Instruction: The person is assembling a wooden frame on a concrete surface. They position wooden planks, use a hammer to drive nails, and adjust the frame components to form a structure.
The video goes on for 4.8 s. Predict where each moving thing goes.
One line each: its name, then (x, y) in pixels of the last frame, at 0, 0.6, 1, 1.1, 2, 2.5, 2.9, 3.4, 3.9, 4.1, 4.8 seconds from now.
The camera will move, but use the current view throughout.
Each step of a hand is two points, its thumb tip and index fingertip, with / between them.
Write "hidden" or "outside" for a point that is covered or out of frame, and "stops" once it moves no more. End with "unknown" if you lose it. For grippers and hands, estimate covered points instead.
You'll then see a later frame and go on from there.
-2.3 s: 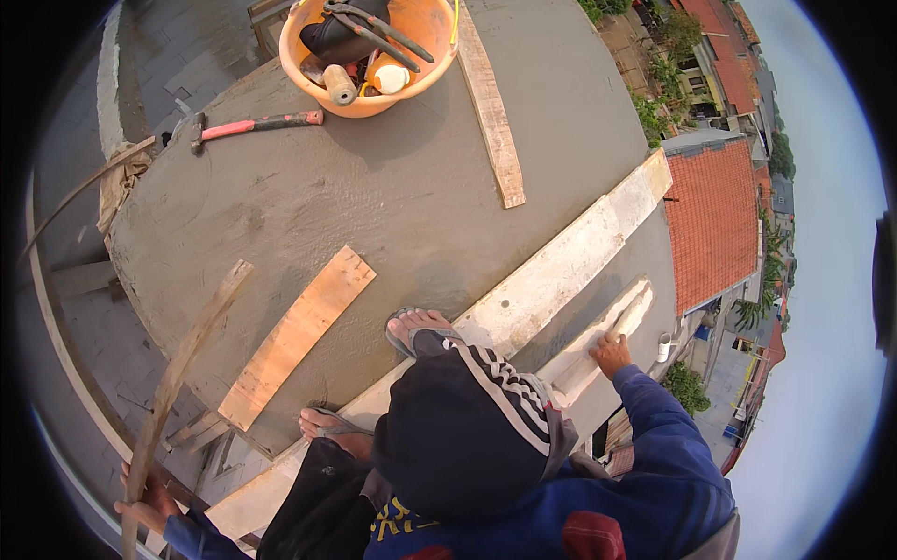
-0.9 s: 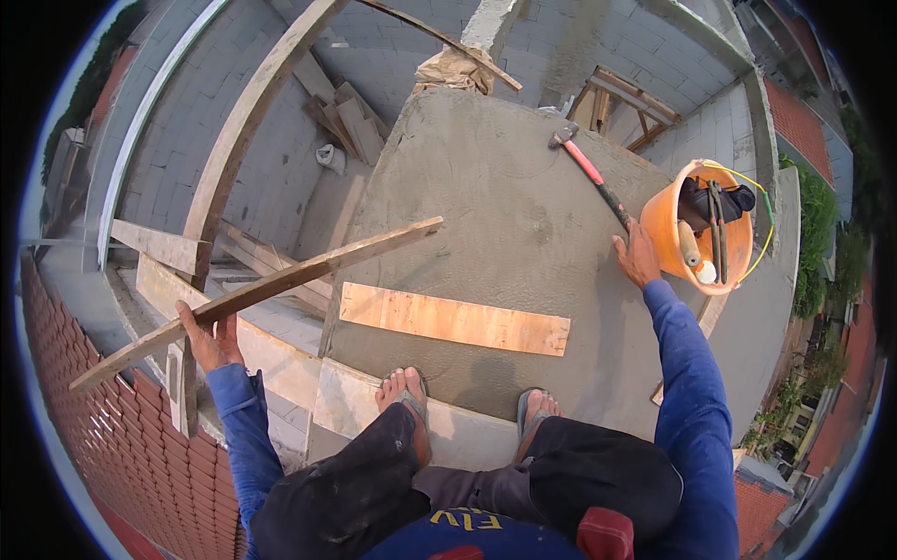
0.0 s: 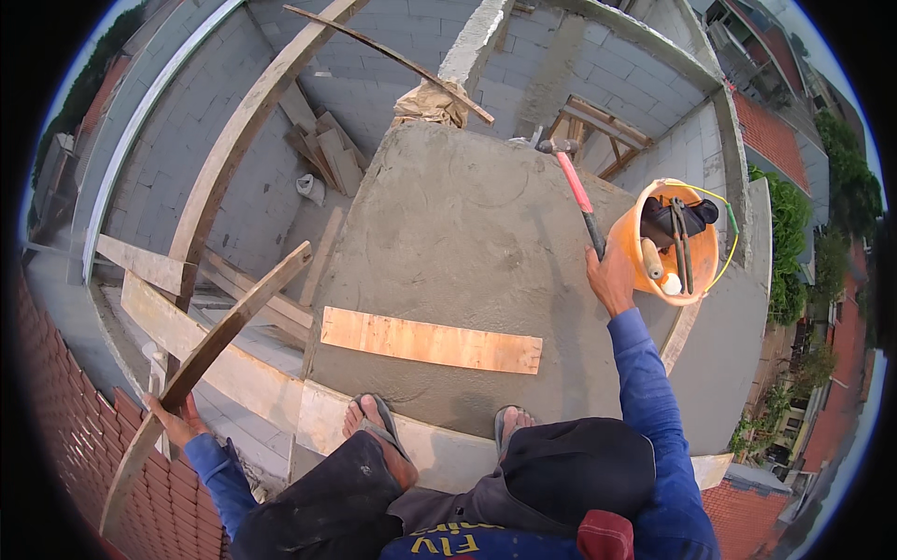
long dark wooden slat: (200, 361) (182, 307) (159, 279) (169, 272) (205, 355) (220, 354) (220, 363) stops
hammer with red and black handle: (579, 193) (604, 215) (602, 210) (615, 210) (487, 130) (425, 161) (417, 162) stops
crumpled brown paper: (430, 105) (430, 105) (430, 105) (430, 105) (430, 105) (430, 105) (426, 108) (441, 108) (450, 80) (461, 101) (498, 57)
left hand: (148, 393)/(157, 390) (164, 304)/(170, 307) (165, 268)/(169, 270) (175, 263)/(180, 266) (212, 341)/(221, 352) (212, 344)/(224, 358) (210, 356)/(222, 369) (209, 355)/(219, 366) (213, 355)/(222, 367) (213, 354)/(224, 365) (216, 349)/(227, 361)
right hand: (593, 252)/(607, 249) (621, 264)/(640, 260) (622, 258)/(640, 261) (629, 260)/(645, 263) (538, 170)/(553, 172) (474, 171)/(484, 160) (426, 125)/(440, 113) (440, 108)/(451, 116) (449, 81)/(453, 91) (462, 90)/(470, 96) (509, 61)/(507, 67)

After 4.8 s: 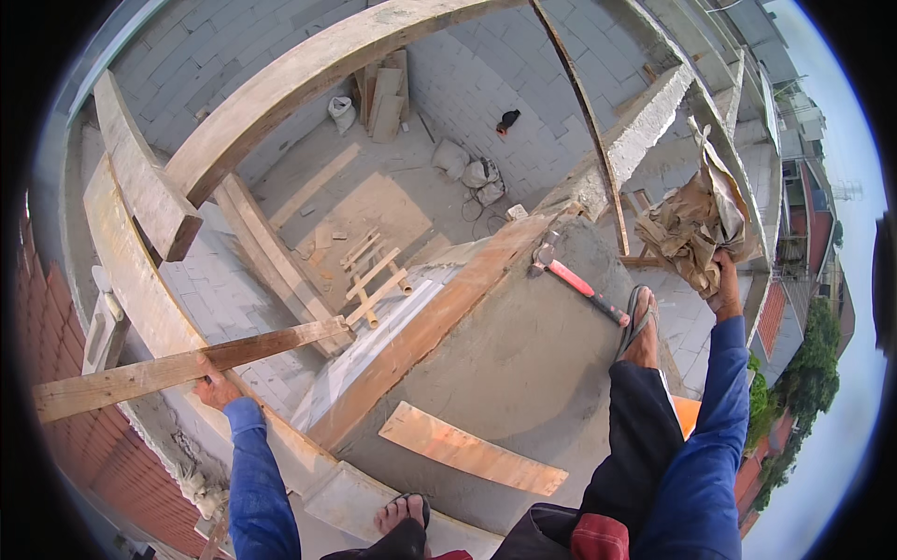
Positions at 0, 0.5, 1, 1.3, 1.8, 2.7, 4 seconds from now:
long dark wooden slat: (193, 364) (173, 360) (173, 351) (188, 355) (275, 198) (632, 120) (673, 150)
hammer with red and black handle: (575, 283) (575, 283) (575, 283) (575, 283) (579, 283) (572, 279) (690, 231)
crumpled brown paper: (697, 221) (481, 207) (428, 208) stops
left hand: (200, 354)/(205, 359) (204, 346)/(213, 350) (205, 344)/(210, 347) (201, 342)/(211, 352) (329, 229)/(319, 211) (619, 155)/(611, 140) (673, 184)/(647, 163)
right hand: (712, 253)/(702, 248) (494, 232)/(487, 234) (501, 355)/(508, 324) (646, 345)/(651, 329) (591, 312)/(600, 291) (590, 308)/(594, 297) (656, 261)/(654, 260)

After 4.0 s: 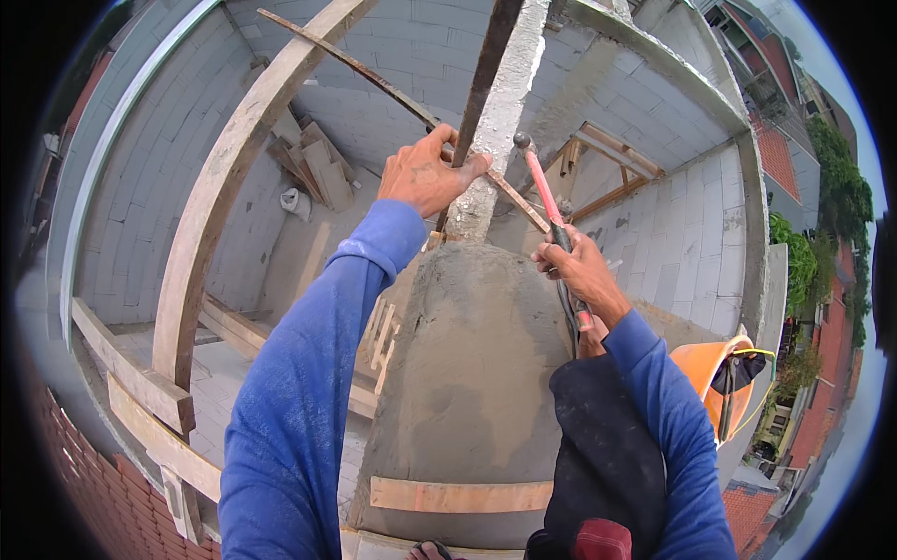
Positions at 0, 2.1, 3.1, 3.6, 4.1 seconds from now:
long dark wooden slat: (471, 119) outside hidden outside outside
hammer with red and black handle: (547, 199) (431, 498) (418, 522) (411, 534) (411, 534)
metal nail: hidden hidden outside outside (257, 554)
right hand: (541, 248)/(546, 243) (470, 494)/(478, 481) outside outside (260, 558)/(272, 552)

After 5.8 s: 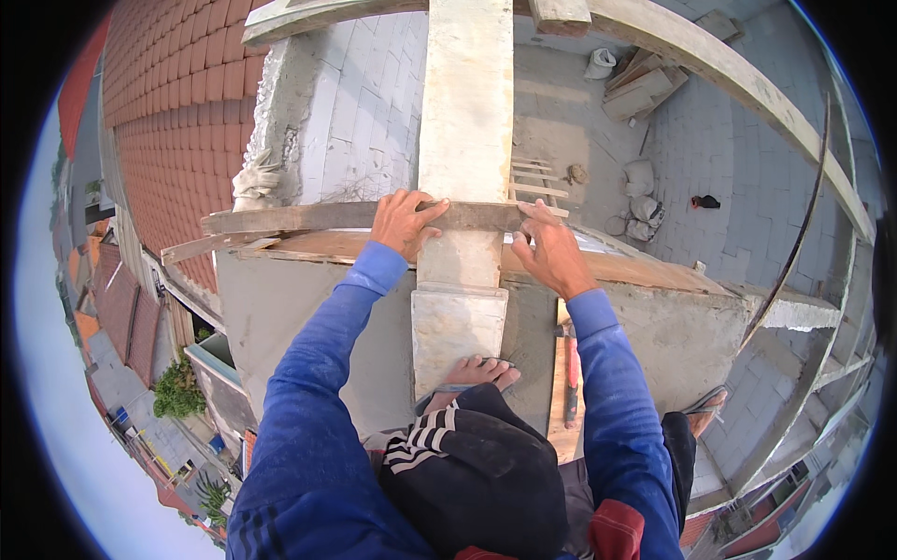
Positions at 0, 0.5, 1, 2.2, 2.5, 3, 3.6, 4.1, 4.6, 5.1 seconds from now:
long dark wooden slat: (364, 214) (358, 212) (379, 211) (375, 210) (364, 211) (365, 212) (366, 212) (364, 215) (370, 204) (513, 176)
hammer with red and black handle: (570, 371) (570, 371) (570, 371) (569, 282) (540, 264) (511, 290) (517, 265) (518, 157) (514, 165) (694, 284)
left hand: (434, 232)/(446, 205) (480, 232)/(484, 209) (481, 220)/(480, 216) (470, 217)/(472, 212) (473, 220)/(475, 213) (464, 224)/(478, 214) (468, 222)/(473, 213) (457, 221)/(453, 202) (308, 174)/(317, 181) (497, 117)/(472, 128)
right hand: (519, 236)/(527, 235) (501, 224)/(512, 222) (628, 268)/(636, 259) (571, 335)/(573, 341) (554, 317)/(560, 318) (536, 323)/(550, 318) (542, 310)/(559, 308) (509, 212)/(522, 205) (506, 224)/(521, 226) (663, 326)/(666, 339)

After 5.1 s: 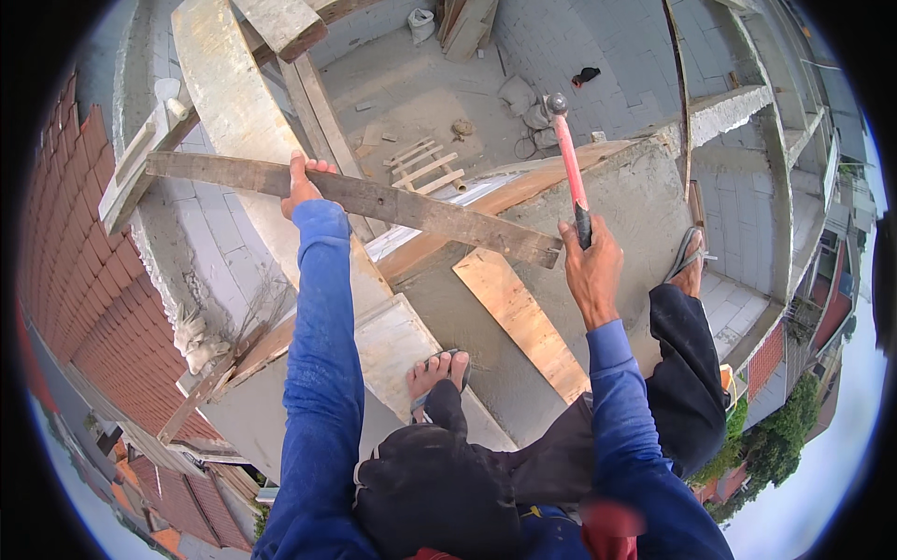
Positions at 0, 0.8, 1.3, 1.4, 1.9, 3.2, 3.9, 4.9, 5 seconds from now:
long dark wooden slat: (350, 193) (400, 165) (397, 164) (401, 164) (398, 164) (372, 68) (675, 28) (739, 121) (735, 112)
hammer with red and black handle: (570, 165) (562, 261) (575, 267) (595, 267) (609, 286) (703, 192) (694, 201) (707, 190) (727, 179)
left hand: (299, 159)/(294, 180) (371, 138)/(361, 154) (373, 138)/(362, 154) (374, 138)/(363, 154) (376, 139)/(360, 154) (281, 44)/(298, 51) (689, 50)/(679, 38) (730, 139)/(718, 121) (734, 137)/(723, 118)
right hand: (566, 227)/(580, 235) (556, 306)/(551, 315) (550, 304)/(541, 315) (566, 305)/(555, 314) (574, 303)/(564, 310) (680, 207)/(675, 220) (679, 224)/(681, 237) (686, 197)/(684, 207) (701, 182)/(701, 194)

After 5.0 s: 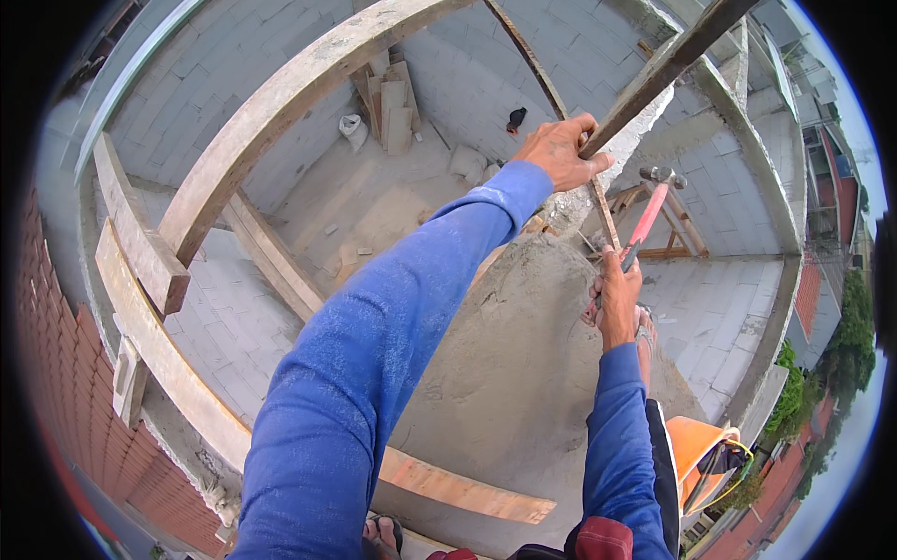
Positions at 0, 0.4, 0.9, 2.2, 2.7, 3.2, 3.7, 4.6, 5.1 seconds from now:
long dark wooden slat: (610, 126) (644, 179) (637, 182) (618, 178) (599, 195) (604, 201) (602, 197) (618, 191) (619, 187)
hammer with red and black handle: (646, 221) (702, 137) (708, 109) (694, 93) (702, 112) (659, 266) (472, 147) (476, 157) (457, 156)
left hand: (620, 170)/(599, 145) (633, 215)/(614, 182) (576, 235)/(548, 203) (548, 252)/(513, 214) (564, 219)/(548, 214) (575, 219)/(558, 217) (580, 217)/(561, 210) stops
right hand: (608, 249)/(615, 262) (638, 179)/(651, 186) (636, 162)/(644, 165) (614, 143)/(635, 152) (681, 174)/(674, 182) (676, 352)/(675, 336) (520, 160)/(510, 142) (506, 165)/(499, 154) (493, 168)/(483, 159)

